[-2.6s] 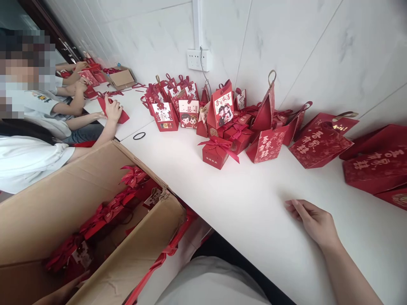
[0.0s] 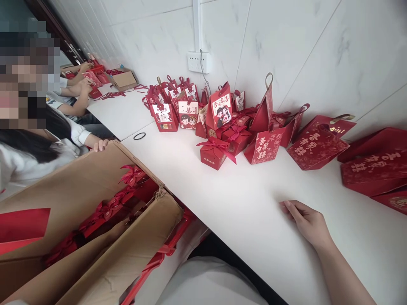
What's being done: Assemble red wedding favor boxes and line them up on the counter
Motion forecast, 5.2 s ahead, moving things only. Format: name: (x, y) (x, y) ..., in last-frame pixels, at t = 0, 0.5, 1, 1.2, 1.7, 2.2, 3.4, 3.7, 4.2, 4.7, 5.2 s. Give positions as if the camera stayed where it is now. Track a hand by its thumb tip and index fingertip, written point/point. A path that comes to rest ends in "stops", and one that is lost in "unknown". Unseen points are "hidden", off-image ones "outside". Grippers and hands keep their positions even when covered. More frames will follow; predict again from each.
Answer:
red floral favor box with gold characters: (264, 147) (264, 147) (264, 147) (264, 147) (269, 142) (276, 162) (314, 173) (312, 169) (312, 169) (324, 162) (247, 153)
right hand: (287, 204)/(283, 205) (286, 203)/(281, 206) (287, 200)/(280, 205) (287, 199)/(280, 204) (286, 196)/(279, 202) (305, 182)/(299, 174) (360, 152)/(353, 137) (355, 155)/(350, 137) (349, 155)/(339, 139) (390, 151)/(395, 129) (325, 192)/(303, 179)

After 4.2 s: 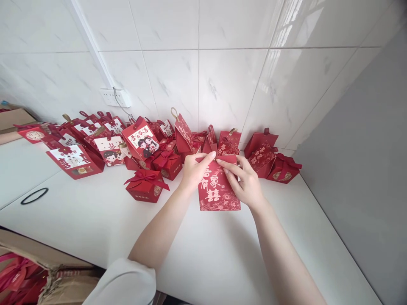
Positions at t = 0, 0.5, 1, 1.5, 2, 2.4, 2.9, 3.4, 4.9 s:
red floral favor box with gold characters: (219, 185) (222, 178) (171, 187) (212, 180) (216, 189) (214, 189) (214, 190) (216, 188) (216, 187)
left hand: (216, 153)/(214, 163) (214, 156)/(208, 158) (182, 146)/(186, 145) (210, 153)/(204, 152) (218, 169)/(202, 173) (218, 169)/(205, 175) (217, 169)/(205, 175) (219, 176)/(211, 179) (218, 171)/(210, 176)
right hand: (229, 171)/(219, 161) (241, 164)/(241, 147) (222, 208)/(213, 198) (226, 175)/(220, 170) (228, 176)/(228, 172) (224, 174)/(216, 173) (222, 176)/(213, 175) (227, 170)/(227, 169) (226, 176)/(220, 170)

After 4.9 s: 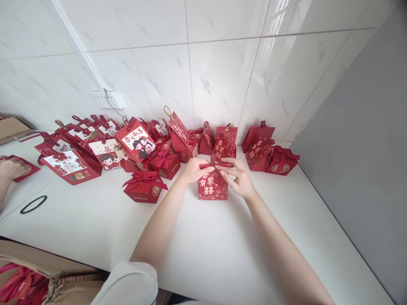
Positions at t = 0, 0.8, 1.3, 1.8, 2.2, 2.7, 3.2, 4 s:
red floral favor box with gold characters: (213, 184) (214, 187) (214, 188) (221, 172) (219, 178) (219, 174) (220, 169) (218, 171)
left hand: (215, 168)/(208, 174) (215, 175)/(211, 177) (215, 177)/(212, 179) (214, 162)/(219, 162) (215, 164)/(219, 164) (209, 162)/(210, 159) (214, 170)/(216, 168) (211, 176)/(211, 175)
right hand: (223, 173)/(217, 167) (219, 175)/(221, 175) (219, 175)/(220, 179) (232, 164)/(227, 162) (229, 165)/(225, 164) (233, 165)/(231, 162) (233, 169)/(235, 169) (226, 175)/(222, 173)

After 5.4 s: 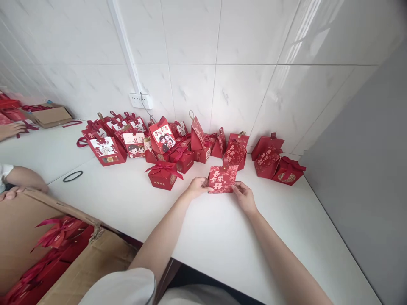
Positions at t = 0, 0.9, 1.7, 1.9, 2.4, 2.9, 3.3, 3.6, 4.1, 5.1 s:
red floral favor box with gold characters: (223, 179) (224, 175) (217, 174) (216, 172) (221, 176) (225, 179) (222, 179) (221, 178) (223, 176) (219, 173)
left hand: (213, 190)/(210, 186) (218, 187)/(217, 188) (218, 191)/(217, 192) (204, 172)/(200, 168) (211, 185)/(209, 185) (219, 188)/(216, 182) (222, 184)/(218, 183) (220, 185)/(217, 184) (223, 180)/(218, 178) (216, 186)/(212, 188)
right hand: (233, 186)/(231, 185) (226, 189)/(228, 193) (234, 187)/(232, 187) (234, 185)/(232, 183) (233, 185)/(231, 182) (229, 189)/(235, 178) (227, 185)/(227, 185) (225, 187)/(226, 188) (227, 179)/(229, 180) (224, 186)/(227, 189)

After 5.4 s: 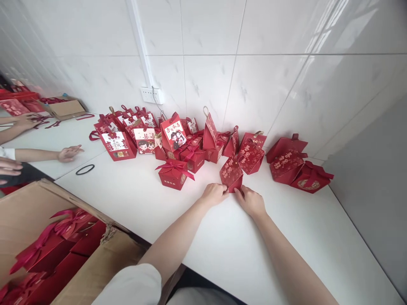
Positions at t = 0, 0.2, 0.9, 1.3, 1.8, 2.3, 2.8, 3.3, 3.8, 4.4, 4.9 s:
red floral favor box with gold characters: (231, 175) (227, 173) (232, 172) (235, 166) (235, 167) (234, 170) (230, 175) (230, 179) (229, 179) (231, 174) (223, 172)
left hand: (229, 193)/(226, 197) (229, 187)/(222, 191) (221, 186)/(217, 185) (223, 177)/(220, 178) (223, 174)/(220, 177) (222, 174)/(219, 180) (219, 168)/(221, 173) (231, 193)/(233, 174) (226, 187)/(231, 174) (222, 181)/(223, 174) (183, 173)/(176, 161)
right hand: (237, 189)/(240, 192) (244, 185)/(243, 181) (244, 180)/(241, 182) (251, 180)/(247, 181) (248, 180)/(245, 183) (248, 180)/(247, 185) (247, 181)/(244, 173) (234, 190)/(235, 175) (239, 186)/(235, 176) (243, 189)/(243, 175) (246, 188)/(247, 177)

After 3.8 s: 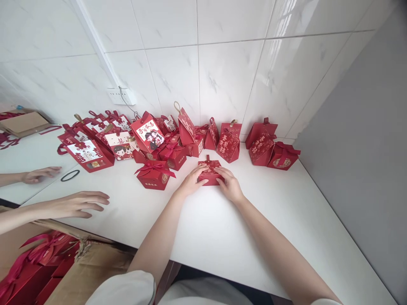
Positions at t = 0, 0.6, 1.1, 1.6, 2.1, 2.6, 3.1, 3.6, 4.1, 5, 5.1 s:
red floral favor box with gold characters: (209, 173) (211, 167) (202, 167) (202, 167) (202, 167) (215, 168) (212, 165) (211, 169) (211, 169) (213, 167) (213, 165)
red hexagonal favor box with ribbon bow: (154, 175) (154, 175) (155, 177) (109, 170) (38, 152) stops
left hand: (207, 180)/(210, 167) (202, 176)/(203, 169) (162, 175)/(154, 164) (111, 173)/(109, 168) (191, 155)/(195, 158) (215, 181)/(215, 164) (212, 173)/(210, 173) (209, 182)/(204, 185) (207, 184)/(205, 187) (209, 175)/(207, 177) (210, 174)/(208, 177)
right hand: (219, 178)/(214, 169) (221, 180)/(220, 167) (225, 178)/(224, 168) (225, 178)/(224, 169) (218, 177)/(220, 165) (220, 174)/(216, 166) (216, 173)/(217, 175) (218, 182)/(219, 182) (218, 182)/(221, 183) (215, 174)/(219, 176) (215, 173)/(218, 175)

